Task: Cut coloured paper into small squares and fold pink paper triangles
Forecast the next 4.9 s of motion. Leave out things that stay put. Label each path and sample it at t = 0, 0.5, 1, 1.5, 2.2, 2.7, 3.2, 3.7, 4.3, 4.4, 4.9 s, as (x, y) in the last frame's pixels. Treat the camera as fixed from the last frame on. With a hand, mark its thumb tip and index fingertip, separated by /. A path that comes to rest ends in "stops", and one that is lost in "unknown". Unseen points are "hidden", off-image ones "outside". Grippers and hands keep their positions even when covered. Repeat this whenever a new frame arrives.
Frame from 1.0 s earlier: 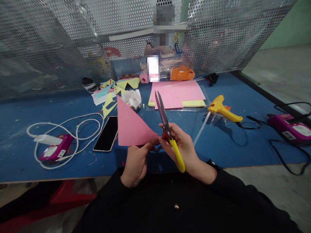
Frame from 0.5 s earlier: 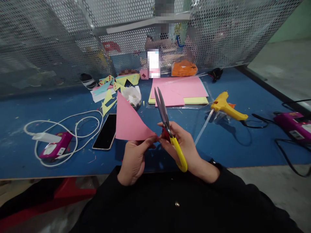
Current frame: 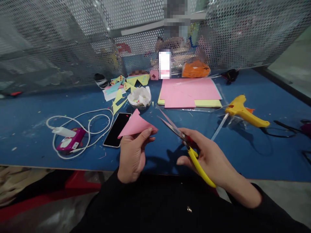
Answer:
folded pink paper triangle: (136, 126) (133, 126) (135, 125) (136, 127) (137, 126) (133, 120) (139, 124) (140, 124) (122, 120) (122, 120) (125, 121)
scissors with yellow and red handles: (186, 143) (176, 148) (177, 148) (176, 148) (176, 149) (177, 150) (176, 149) (176, 150) stops
left hand: (154, 128)/(150, 126) (152, 130)/(149, 130) (154, 131)/(147, 122) (153, 130)/(148, 122) (153, 130)/(148, 122) (154, 131)/(150, 125) (154, 130)/(151, 127) (143, 122)/(141, 120) (146, 126)/(141, 125) (147, 127)/(141, 125) (149, 129)/(144, 127)
right hand: (174, 158)/(176, 132) (168, 156)/(171, 136) (168, 157)/(171, 137) (169, 156)/(171, 138) (168, 160)/(170, 138) (168, 161)/(170, 139) (168, 162)/(170, 140) (169, 162)/(171, 141) (168, 165)/(172, 140) (167, 166)/(172, 140) (168, 161)/(172, 141)

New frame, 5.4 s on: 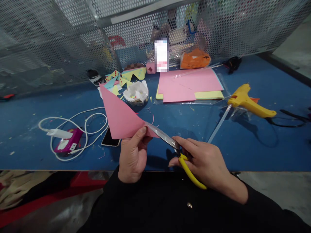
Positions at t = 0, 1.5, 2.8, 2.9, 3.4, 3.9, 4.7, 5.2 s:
folded pink paper triangle: (121, 119) (128, 120) (129, 121) (129, 121) (133, 123) (129, 122) (131, 124) (132, 124)
left hand: (147, 126)/(142, 124) (151, 128)/(146, 124) (147, 126)/(143, 123) (146, 126)/(144, 123) (147, 126)/(144, 121) (147, 126)/(143, 123) (151, 127)/(146, 125) (151, 128)/(148, 125)

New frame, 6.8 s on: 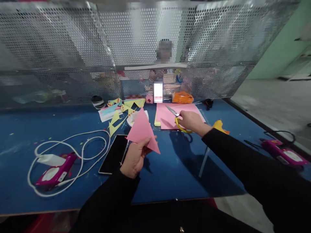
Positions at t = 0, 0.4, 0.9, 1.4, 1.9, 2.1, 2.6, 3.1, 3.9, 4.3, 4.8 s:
folded pink paper triangle: (143, 131) (144, 134) (154, 146) (163, 153) (167, 147) (166, 145) (166, 149) (165, 156) (168, 139) (168, 145) (165, 154)
left hand: (152, 137)/(151, 134) (150, 138)/(151, 137) (159, 141)/(161, 140) (170, 152)/(169, 154) (160, 155)/(158, 144) (170, 167)/(177, 155) (163, 162)/(174, 156) (163, 170)/(166, 168) (154, 147)/(164, 138) (170, 158)/(175, 149) (161, 166)/(171, 162)
right hand: (177, 119)/(180, 116) (170, 119)/(171, 116) (172, 132)/(168, 121) (178, 150)/(171, 142) (177, 142)/(180, 155) (175, 144)/(179, 157) (185, 151)/(185, 133) (176, 166)/(170, 164) (181, 153)/(180, 156) (179, 151)/(178, 157) (177, 167)/(170, 163)

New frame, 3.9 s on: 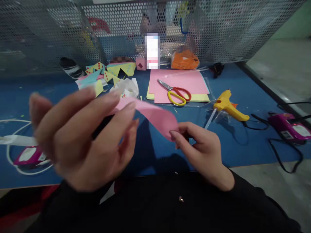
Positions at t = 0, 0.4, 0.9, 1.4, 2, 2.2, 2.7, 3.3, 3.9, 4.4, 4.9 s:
folded pink paper triangle: (155, 116) (158, 122) (155, 131) (153, 137) (152, 136) (152, 136) (152, 136) (153, 136) (153, 136) (154, 135) (152, 138)
left hand: (135, 128)/(144, 116) (159, 137)/(165, 128) (150, 144)/(161, 140) (147, 150)/(151, 147) (146, 143)/(145, 149) (146, 143)/(144, 149) (146, 143)/(143, 150) (147, 144)/(148, 141) (158, 159)/(158, 143) (160, 163)/(158, 145) (152, 169)/(147, 147)
right hand: (173, 133)/(171, 136) (171, 130)/(169, 136) (168, 145)/(160, 141) (163, 146)/(159, 147) (159, 141)/(165, 145) (159, 141)/(165, 145) (159, 140)/(165, 144) (159, 141)/(166, 144) (164, 138)/(168, 140) (154, 171)/(156, 147) (162, 173)/(168, 145)

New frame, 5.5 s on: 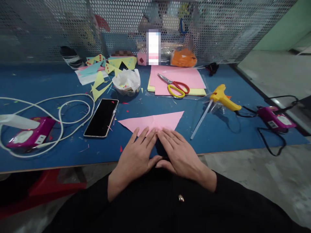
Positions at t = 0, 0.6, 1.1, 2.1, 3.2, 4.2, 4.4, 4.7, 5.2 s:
folded pink paper triangle: (153, 123) (153, 125) (153, 123) (144, 98) (154, 112) (156, 84) (151, 85) (152, 86) (132, 69)
scissors with yellow and red handles: (173, 85) (173, 85) (173, 85) (170, 86) (172, 87) (190, 85) (184, 88) (184, 88) (183, 85)
left hand: (162, 155)/(159, 134) (148, 157)/(144, 137) (146, 124)/(144, 117) (149, 98)/(147, 98) (158, 104)/(154, 107) (162, 90)/(157, 94) (157, 91)/(153, 94) (159, 93)/(154, 95) (143, 78)/(140, 81)
right hand: (153, 164)/(158, 133) (164, 143)/(164, 133) (166, 125)/(161, 123) (169, 90)/(169, 85) (164, 96)/(169, 90) (172, 85)/(179, 85) (168, 89)/(173, 90) (168, 90)/(173, 89) (168, 96)/(173, 84)

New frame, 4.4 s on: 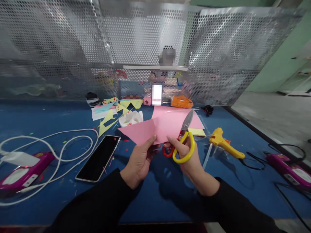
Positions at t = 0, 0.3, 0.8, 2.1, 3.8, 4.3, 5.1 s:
folded pink paper triangle: (154, 130) (154, 131) (139, 118) (139, 120) (132, 124) (133, 126) (145, 141)
scissors with yellow and red handles: (183, 136) (183, 136) (182, 134) (161, 153) hidden (163, 152) (176, 162)
left hand: (158, 136)/(154, 137) (160, 139)/(155, 138) (146, 126)/(144, 126) (146, 128)/(144, 128) (148, 129)/(145, 128) (150, 130)/(148, 129) (147, 141)/(147, 137)
right hand: (168, 136)/(173, 135) (168, 137)/(173, 134) (168, 143)/(173, 130) (157, 159)/(154, 155) unknown

